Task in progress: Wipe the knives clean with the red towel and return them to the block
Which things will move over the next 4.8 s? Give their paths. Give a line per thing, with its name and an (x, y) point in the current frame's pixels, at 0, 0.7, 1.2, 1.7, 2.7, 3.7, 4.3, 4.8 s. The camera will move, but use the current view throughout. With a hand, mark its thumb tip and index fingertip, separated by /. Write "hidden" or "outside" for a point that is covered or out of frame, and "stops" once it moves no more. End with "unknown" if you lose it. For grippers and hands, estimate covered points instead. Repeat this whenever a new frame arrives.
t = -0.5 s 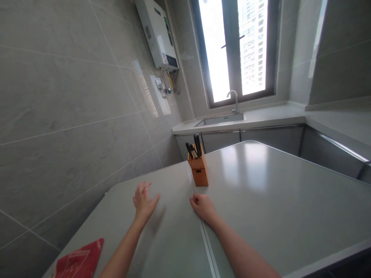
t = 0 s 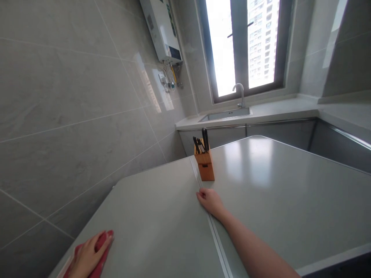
red towel: (96, 256) (117, 226) (197, 239) (198, 223) (199, 225) stops
small black-handled knife: hidden hidden hidden hidden (196, 144) (196, 144) (195, 141) (174, 135)
left hand: (106, 238)/(104, 232) (103, 224)/(104, 217) (191, 207)/(193, 207) (192, 196)/(193, 192) (198, 166)/(193, 155) (202, 142)/(197, 139) (197, 140)/(195, 139) (169, 133)/(165, 133)

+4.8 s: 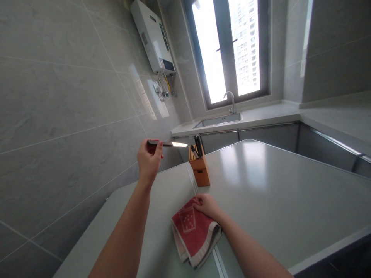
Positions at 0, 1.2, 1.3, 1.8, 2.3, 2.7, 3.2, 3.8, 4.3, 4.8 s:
red towel: (195, 232) (197, 231) (198, 231) (197, 232) (196, 230) (195, 214) (195, 199) (196, 201) (196, 203) (192, 203)
small black-handled knife: (168, 144) (171, 197) (169, 198) (169, 197) (170, 195) (174, 192) (186, 194) (189, 196) (187, 203) (184, 206)
left hand: (163, 142)/(159, 142) (163, 202)/(162, 203) (163, 201)/(162, 203) (163, 201)/(163, 202) (164, 202)/(163, 203) (165, 201)/(164, 201) (175, 203)/(175, 202) (184, 209)/(187, 204) (184, 209)/(189, 203) (187, 213)/(191, 206)
right hand: (196, 205)/(200, 206) (195, 202)/(201, 204) (195, 204)/(202, 202) (194, 209)/(206, 206) (194, 206)/(199, 207) (197, 192)/(198, 194) (203, 188)/(201, 186) (196, 195)/(198, 192) (194, 196)/(194, 195) (193, 197)/(192, 194)

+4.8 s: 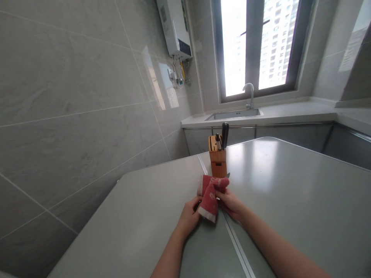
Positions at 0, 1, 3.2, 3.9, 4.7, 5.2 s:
small black-handled knife: (202, 198) (200, 204) hidden (198, 205) stops

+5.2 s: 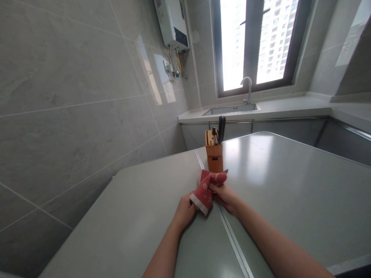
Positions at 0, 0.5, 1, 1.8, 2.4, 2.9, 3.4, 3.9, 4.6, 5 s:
small black-handled knife: (194, 198) (194, 198) (194, 198) (193, 199) (191, 197) (190, 196) (189, 195) stops
left hand: (197, 202)/(202, 201) (197, 201)/(202, 201) (197, 201)/(202, 200) (196, 201)/(201, 200) (196, 196)/(199, 199) (194, 194)/(197, 198) (194, 192)/(195, 199) (191, 192)/(193, 197) stops

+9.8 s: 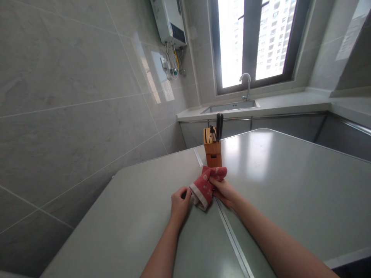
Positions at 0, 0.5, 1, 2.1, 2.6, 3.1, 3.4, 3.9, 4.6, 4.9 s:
red towel: (205, 187) (204, 187) (204, 186) (204, 186) (204, 187) (204, 188) (204, 188) (207, 185) (215, 176) (209, 181)
small black-handled knife: (187, 193) (187, 193) (187, 193) (187, 193) (187, 193) (189, 195) (189, 195) (191, 191) (192, 184) (189, 178)
left hand: (190, 189)/(192, 196) (191, 189)/(192, 195) (191, 189)/(193, 195) (191, 189)/(192, 195) (191, 189)/(193, 194) (194, 193)/(195, 198) (194, 192)/(195, 198) (187, 187)/(190, 195) (181, 185)/(183, 193) (176, 184)/(181, 188)
right hand: (209, 177)/(208, 177) (209, 178)/(208, 177) (209, 178)/(208, 177) (209, 177)/(207, 177) (209, 178)/(207, 177) (207, 180)/(207, 178) (208, 180)/(206, 178) (211, 176)/(210, 176) (221, 167)/(218, 168) (215, 171)/(212, 172)

